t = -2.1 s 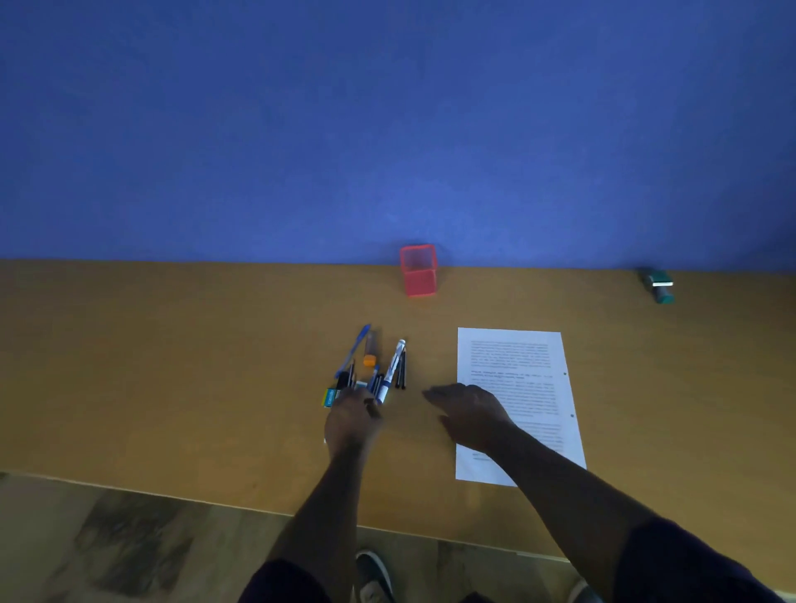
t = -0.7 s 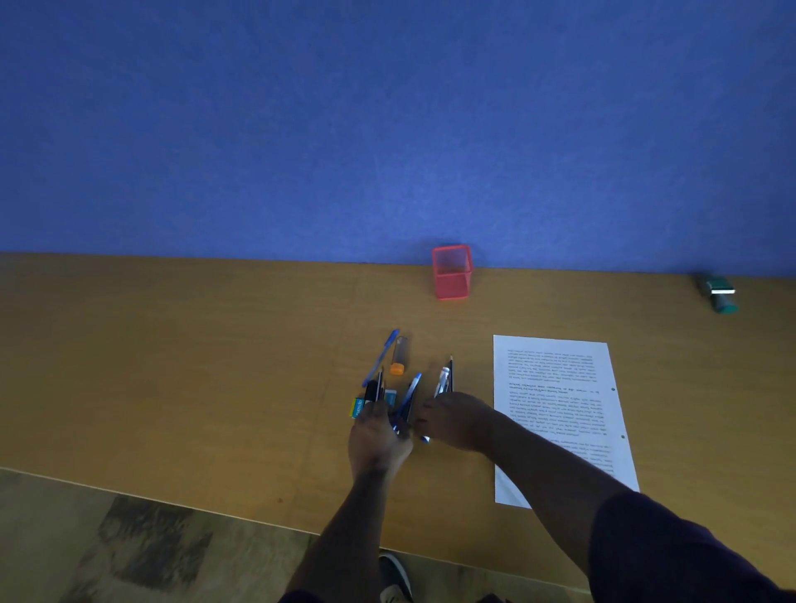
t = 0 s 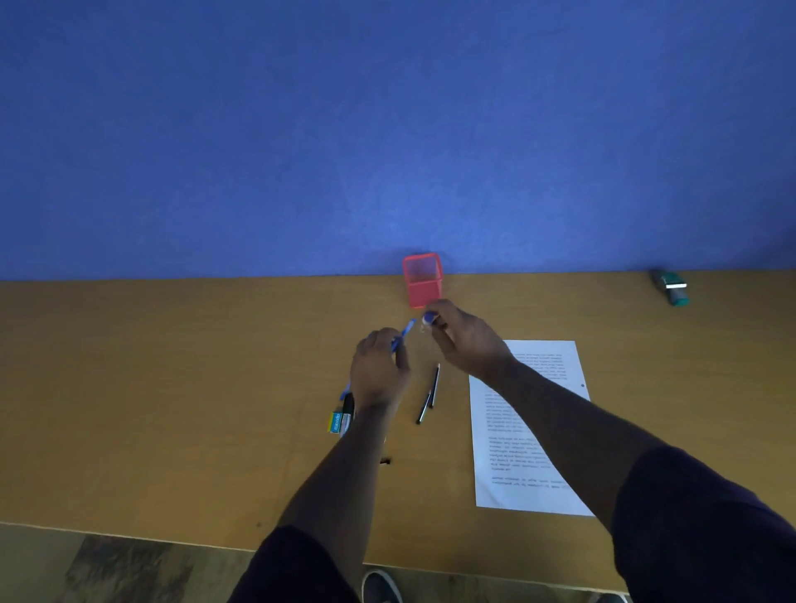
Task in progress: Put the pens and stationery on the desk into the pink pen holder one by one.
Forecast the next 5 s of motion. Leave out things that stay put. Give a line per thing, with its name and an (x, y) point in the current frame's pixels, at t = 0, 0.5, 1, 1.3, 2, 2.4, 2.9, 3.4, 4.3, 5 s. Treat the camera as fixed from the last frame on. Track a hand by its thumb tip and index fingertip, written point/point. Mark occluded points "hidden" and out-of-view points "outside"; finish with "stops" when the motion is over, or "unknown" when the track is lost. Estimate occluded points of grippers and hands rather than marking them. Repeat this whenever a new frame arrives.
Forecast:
white marker with blue cap: (429, 320) (433, 248) (438, 257) (438, 268) stops
blue ballpoint pen: (403, 333) (400, 265) (412, 268) stops
short black striped pencil: (435, 385) (435, 385) (435, 385) (435, 385) (435, 385) (435, 385) (435, 385) (435, 385) (464, 423) (447, 408)
left hand: (398, 345)/(399, 342) (398, 269)/(401, 262) (412, 267)/(410, 263) (412, 275)/(408, 272) (414, 288)/(398, 270) (427, 384)/(419, 368) (401, 455)/(391, 427) (386, 453)/(388, 443) (393, 443)/(384, 430) (422, 412)/(417, 411)
right hand: (431, 326)/(429, 312) (442, 245)/(440, 233) (448, 250)/(447, 240) (447, 262)/(447, 254) (459, 276)/(452, 260) (477, 351)/(464, 344) (447, 437)/(426, 417) (454, 449)/(431, 423) (465, 464)/(458, 469) (468, 440)/(443, 420)

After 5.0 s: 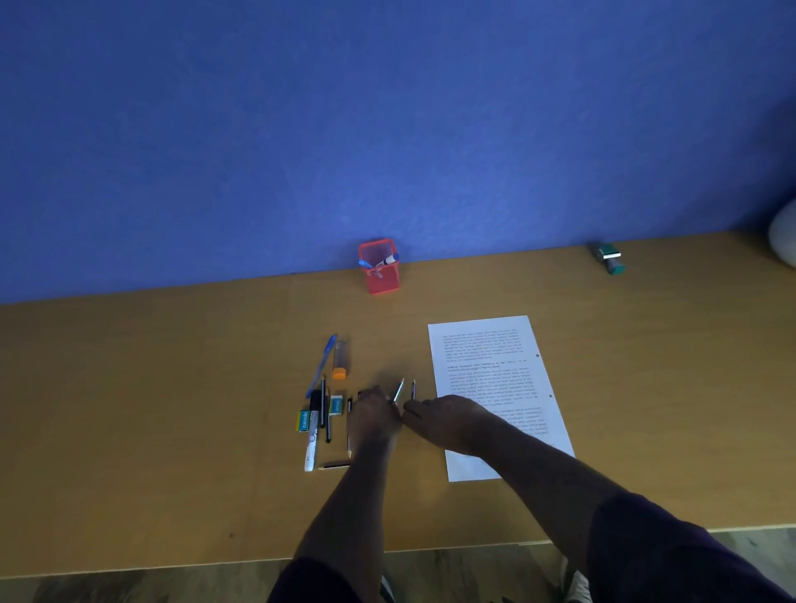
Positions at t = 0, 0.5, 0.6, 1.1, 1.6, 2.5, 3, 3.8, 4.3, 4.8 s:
short black striped pencil: (413, 392) (402, 316) (403, 293) (398, 254) hidden hidden hidden hidden hidden hidden
short black striped pencil: (398, 392) (373, 344) (368, 315) (360, 255) (382, 245) hidden hidden hidden hidden hidden
black striped pencil: (360, 412) (360, 412) (360, 412) (360, 412) (360, 412) (360, 412) (370, 414) (383, 412) (371, 402) hidden
black striped pencil: (328, 420) (328, 420) (328, 420) (328, 420) (328, 420) (328, 420) (328, 420) (328, 420) (332, 411) (320, 406)
left hand: (389, 400)/(384, 399) (367, 344)/(367, 347) (360, 323)/(361, 323) (350, 254)/(355, 252) (376, 255)/(377, 260) (337, 416)/(330, 409) (334, 446)/(339, 441) (348, 444)/(319, 425) (339, 422)/(322, 424) (329, 416)/(321, 414)
right hand: (435, 419)/(409, 404) (421, 352)/(411, 346) (415, 320)/(407, 315) (407, 256)/(397, 248) (396, 262)/(388, 250) (392, 433)/(363, 427) (383, 443)/(368, 436) (393, 451)/(376, 440) (399, 446)/(387, 433) (370, 428)/(356, 420)

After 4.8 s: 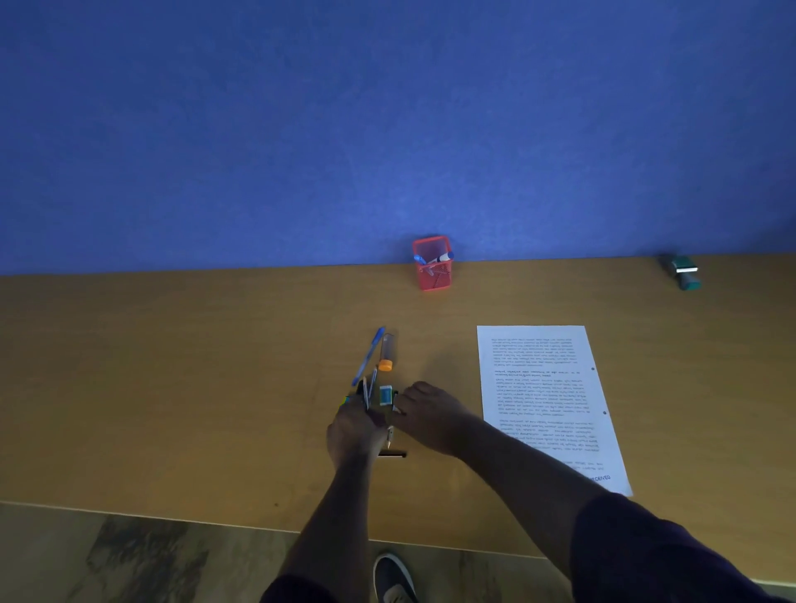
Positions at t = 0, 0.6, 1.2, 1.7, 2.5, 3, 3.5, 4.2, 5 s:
black striped pencil: (392, 426) (397, 423) (403, 392) (435, 260) (456, 225) (450, 230) hidden hidden hidden
black striped pencil: (366, 394) (370, 374) (371, 360) (390, 309) (421, 228) (425, 246) (425, 255) stops
left hand: (374, 405)/(366, 402) (380, 404)/(383, 381) (383, 383)/(384, 377) (390, 287)/(389, 257) (433, 232)/(418, 218) (423, 243)/(420, 236) (412, 265)/(408, 255) (372, 366)/(354, 353) (372, 412)/(357, 392)
right hand: (413, 422)/(400, 412) (412, 425)/(396, 414) (424, 394)/(409, 383) (434, 271)/(435, 264) (452, 237)/(458, 231) (451, 232)/(447, 233) (445, 246)/(452, 234) (401, 374)/(378, 359) (401, 385)/(382, 368)

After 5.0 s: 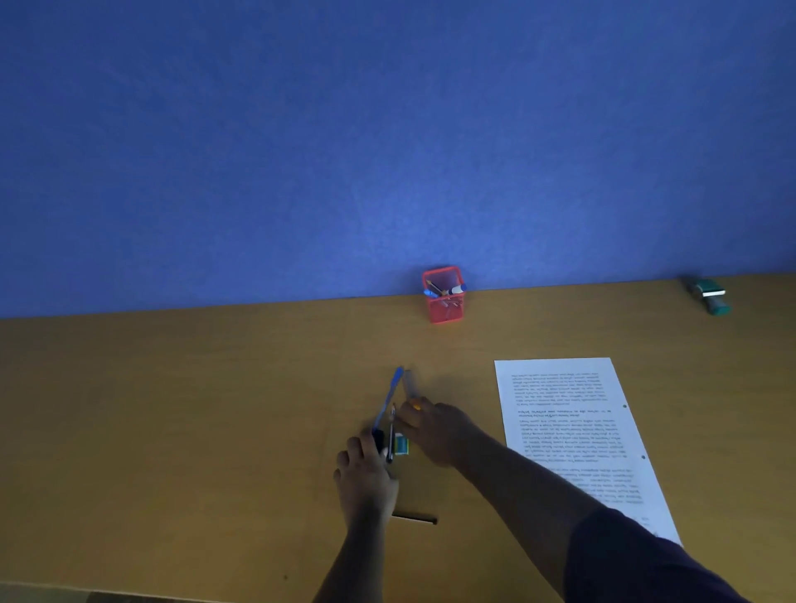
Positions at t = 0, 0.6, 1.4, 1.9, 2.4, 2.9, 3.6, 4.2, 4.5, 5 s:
clear tube with orange cap: (413, 392) (427, 377) (453, 268) (447, 276) stops
white marker with black cap: (378, 443) (379, 441) (383, 415) (390, 332) (424, 268) (432, 287) (426, 285) (421, 281) stops
left hand: (387, 463)/(370, 440) (384, 463)/(371, 448) (383, 425)/(373, 411) (390, 340)/(382, 314) (422, 260)/(419, 251) (429, 279)/(429, 280) (423, 281)/(426, 283) (407, 302)/(399, 291) (377, 360)/(376, 361) (385, 392)/(384, 393)
right hand: (418, 432)/(396, 413) (423, 410)/(410, 399) (462, 273)/(457, 264) (458, 281)/(451, 266) (438, 403)/(405, 393) (477, 320)/(479, 284) (452, 320)/(454, 284) (463, 323)/(454, 298) (423, 408)/(406, 402) (424, 448)/(401, 438)

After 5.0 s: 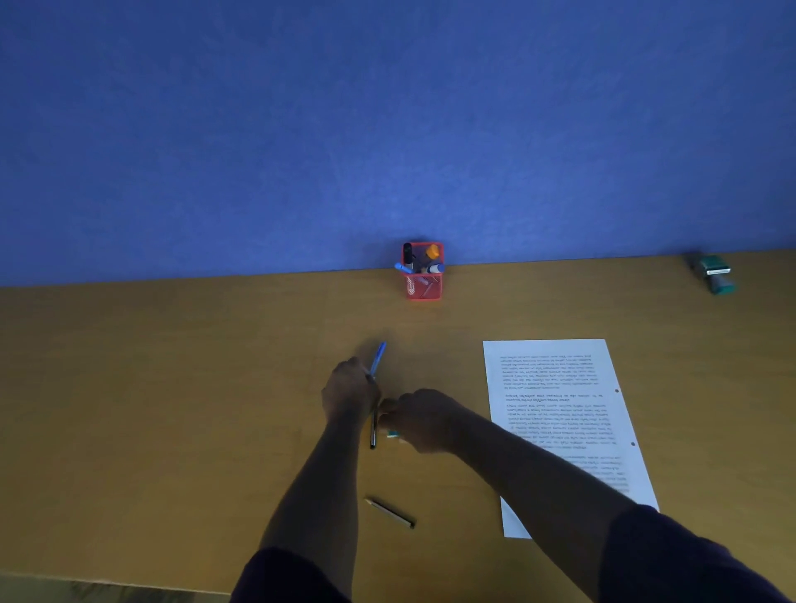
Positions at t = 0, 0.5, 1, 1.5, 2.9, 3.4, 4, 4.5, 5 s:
blue ballpoint pen: (374, 366) (351, 279) (393, 222) (415, 255) (409, 267) stops
teal and white eraser: (392, 433) (425, 347) (459, 259) hidden hidden hidden hidden hidden hidden
black striped pencil: (374, 424) (374, 424) (374, 424) (374, 424) (374, 424) (374, 424) (388, 269) (428, 249) hidden
short dark pencil: (391, 512) (391, 512) (391, 512) (391, 512) (383, 483) (406, 386) (438, 246) hidden hidden
left hand: (366, 375)/(365, 375) (352, 302)/(341, 260) (390, 217)/(379, 183) (411, 254)/(416, 256) unknown
right hand: (406, 434)/(382, 423) (414, 364)/(411, 350) (462, 267)/(461, 254) (438, 262)/(429, 253) (402, 485)/(403, 479) (413, 395)/(404, 383) (446, 244)/(446, 244) (442, 253)/(440, 234) (437, 253)/(437, 259)

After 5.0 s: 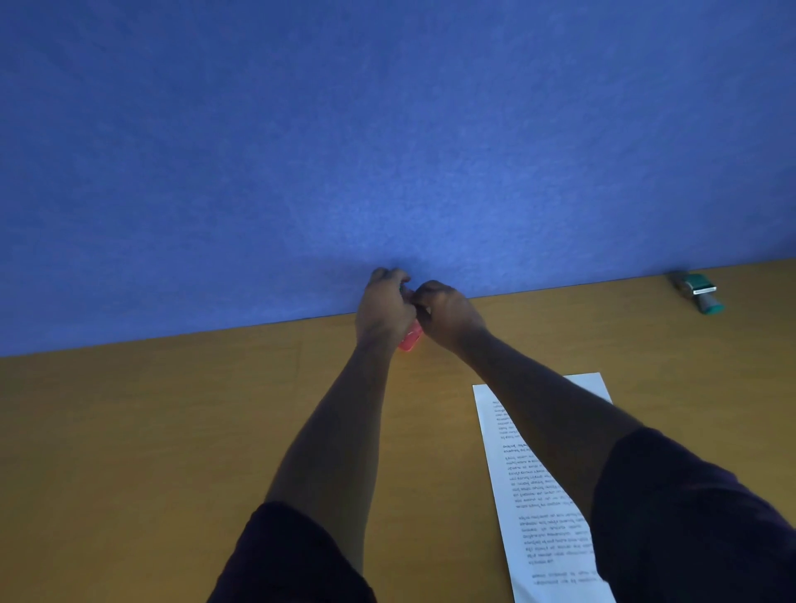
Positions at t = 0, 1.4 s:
left hand: (405, 291)/(407, 281) (389, 333)/(394, 312)
right hand: (415, 299)/(415, 303) (421, 323)/(417, 301)

